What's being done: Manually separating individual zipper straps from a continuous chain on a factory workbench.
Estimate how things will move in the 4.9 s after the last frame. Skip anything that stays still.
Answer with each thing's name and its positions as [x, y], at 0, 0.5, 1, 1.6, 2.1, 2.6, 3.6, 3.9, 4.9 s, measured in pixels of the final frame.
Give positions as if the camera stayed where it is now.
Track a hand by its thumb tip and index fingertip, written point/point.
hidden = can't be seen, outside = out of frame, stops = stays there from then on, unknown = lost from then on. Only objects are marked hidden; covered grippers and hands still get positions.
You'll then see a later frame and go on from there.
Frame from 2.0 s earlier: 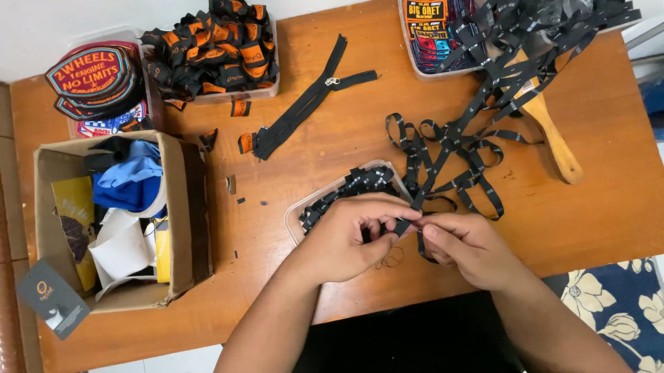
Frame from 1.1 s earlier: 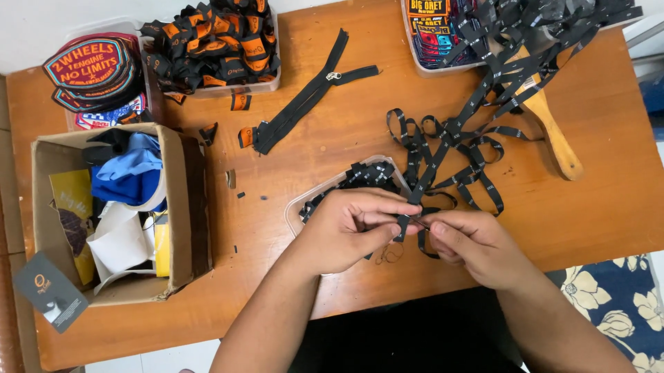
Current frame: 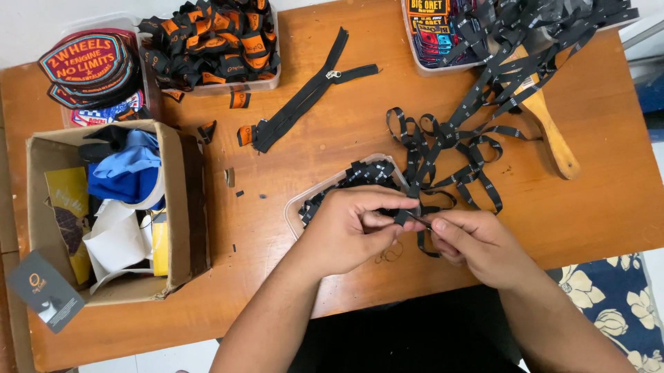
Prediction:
left hand: [398, 232]/[416, 204] [391, 232]/[414, 203] [391, 231]/[413, 202] [390, 233]/[412, 202] [392, 219]/[413, 201] [391, 230]/[414, 207] [394, 236]/[419, 209] [391, 236]/[416, 208] [392, 219]/[415, 195]
right hand: [437, 219]/[420, 240] [432, 224]/[407, 227] [430, 227]/[407, 229] [427, 228]/[407, 232] [441, 222]/[417, 222] [444, 225]/[420, 225] [435, 227]/[411, 226] [432, 226]/[411, 226] [445, 219]/[426, 227]

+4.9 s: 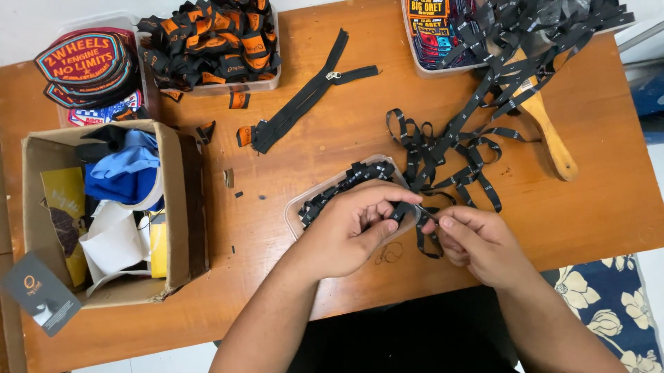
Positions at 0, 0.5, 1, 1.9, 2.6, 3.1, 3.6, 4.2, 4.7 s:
small metal thread snips: [427, 214] [432, 231] [429, 228] [424, 228] [429, 220] [427, 224] stops
left hand: [393, 220]/[416, 197] [392, 234]/[420, 206] [395, 238]/[423, 205] [390, 238]/[419, 206] [393, 219]/[410, 193] [391, 225]/[414, 200] [396, 230]/[421, 203] stops
right hand: [445, 220]/[426, 228] [447, 236]/[423, 242] [444, 233]/[417, 234] [439, 233]/[416, 238] [449, 229]/[424, 233] [443, 229]/[418, 233] stops

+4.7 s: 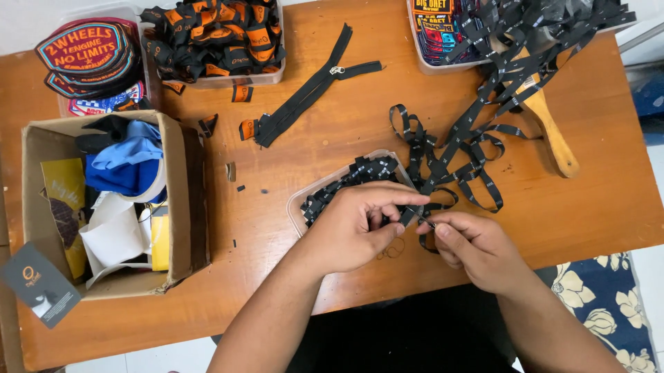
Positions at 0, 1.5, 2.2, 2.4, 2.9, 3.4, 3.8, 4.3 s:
black printed ribbon strap: [439, 166] [433, 164] [434, 163] [430, 161] [438, 153] [440, 149] [436, 163] [439, 166]
small metal thread snips: [427, 222] [427, 214] [425, 213] [424, 212] [479, 195] [453, 174] [457, 228] [450, 263]
left hand: [399, 225]/[428, 199] [394, 216]/[407, 212] [394, 215]/[410, 209] [390, 215]/[404, 209] [380, 199]/[384, 193] [391, 195]/[397, 187] [405, 229]/[437, 210] [420, 240]/[432, 235]
right hand: [444, 227]/[419, 230] [440, 219]/[415, 218] [437, 218]/[415, 217] [437, 219]/[415, 219] [460, 195]/[457, 184] [432, 179]/[443, 177] [420, 242]/[445, 238] [413, 278]/[421, 271]

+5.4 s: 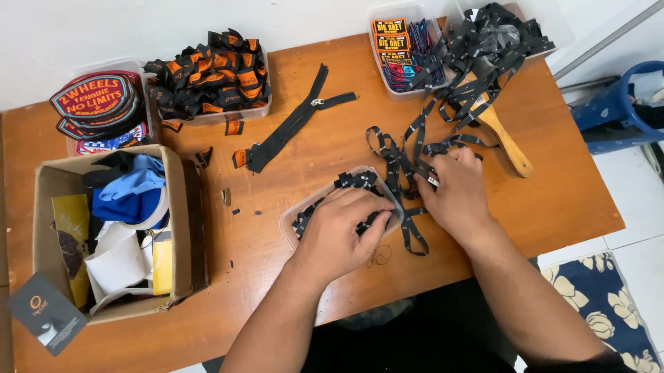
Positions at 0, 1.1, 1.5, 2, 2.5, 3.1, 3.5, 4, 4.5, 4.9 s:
black printed ribbon strap: [417, 162] [442, 172] [423, 176] [418, 177] [418, 179] [417, 179] [417, 180] [410, 181] stops
small metal thread snips: [431, 179] [508, 189] [464, 221] [461, 222] [445, 215] [461, 210] [427, 230] [410, 232] stops
left hand: [387, 210]/[395, 207] [396, 216]/[408, 209] [411, 239]/[416, 202] [405, 231]/[406, 215] [395, 222]/[397, 221] [385, 225]/[392, 206] [391, 229]/[401, 203] [388, 233]/[402, 210] stops
right hand: [422, 180]/[433, 187] [477, 190]/[498, 199] [412, 219]/[453, 237] [421, 213]/[454, 236] [410, 219]/[440, 223] [425, 207]/[453, 216] [440, 235]/[418, 235] [425, 238]/[406, 241] stops

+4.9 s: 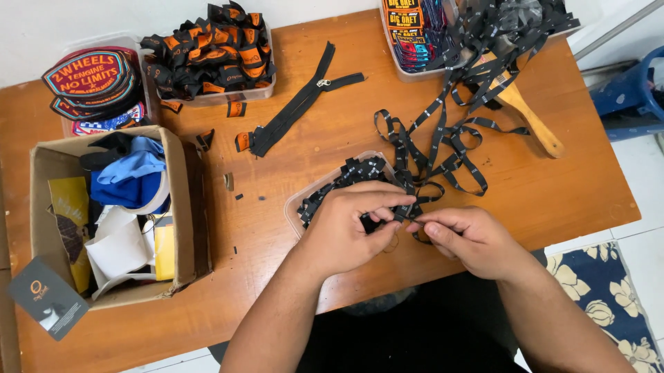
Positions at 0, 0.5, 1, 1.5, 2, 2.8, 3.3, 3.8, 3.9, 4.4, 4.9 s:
small metal thread snips: [417, 220] [413, 218] [420, 217] [420, 215] [416, 217] [412, 215] [425, 207] [427, 208] [425, 208] [422, 211] [419, 212]
left hand: [396, 223]/[414, 199] [393, 222]/[410, 197] [388, 205]/[402, 190] [394, 223]/[413, 200] [393, 228]/[413, 202] [384, 219]/[402, 193] [391, 203]/[399, 188] [391, 212]/[406, 189] [394, 211]/[407, 189] [397, 216]/[409, 192] [396, 215]/[410, 195]
right hand: [430, 226]/[411, 232] [428, 226]/[407, 229] [435, 221]/[413, 225] [436, 220]/[413, 225] [429, 221]/[407, 228] [426, 220]/[406, 225] [440, 210]/[414, 215] [443, 212]/[422, 211] [441, 214]/[420, 213] [436, 215]/[412, 216] [432, 218]/[411, 218]

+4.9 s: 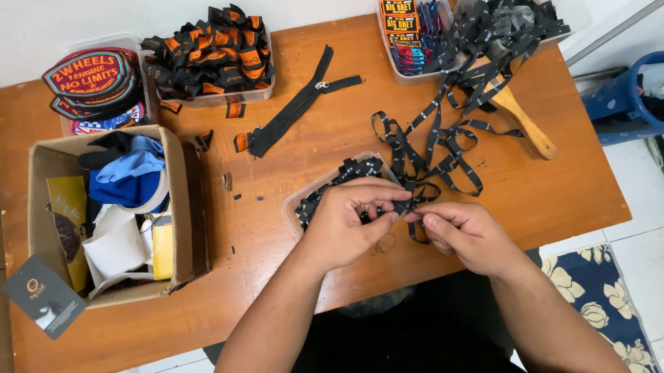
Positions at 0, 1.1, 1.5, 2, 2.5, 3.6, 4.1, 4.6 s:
left hand: [394, 215]/[407, 194] [384, 196]/[386, 176] [385, 209]/[403, 184] [394, 216]/[407, 193] [393, 217]/[407, 196] [385, 203]/[391, 190] [390, 213]/[406, 190] [391, 212]/[406, 189]

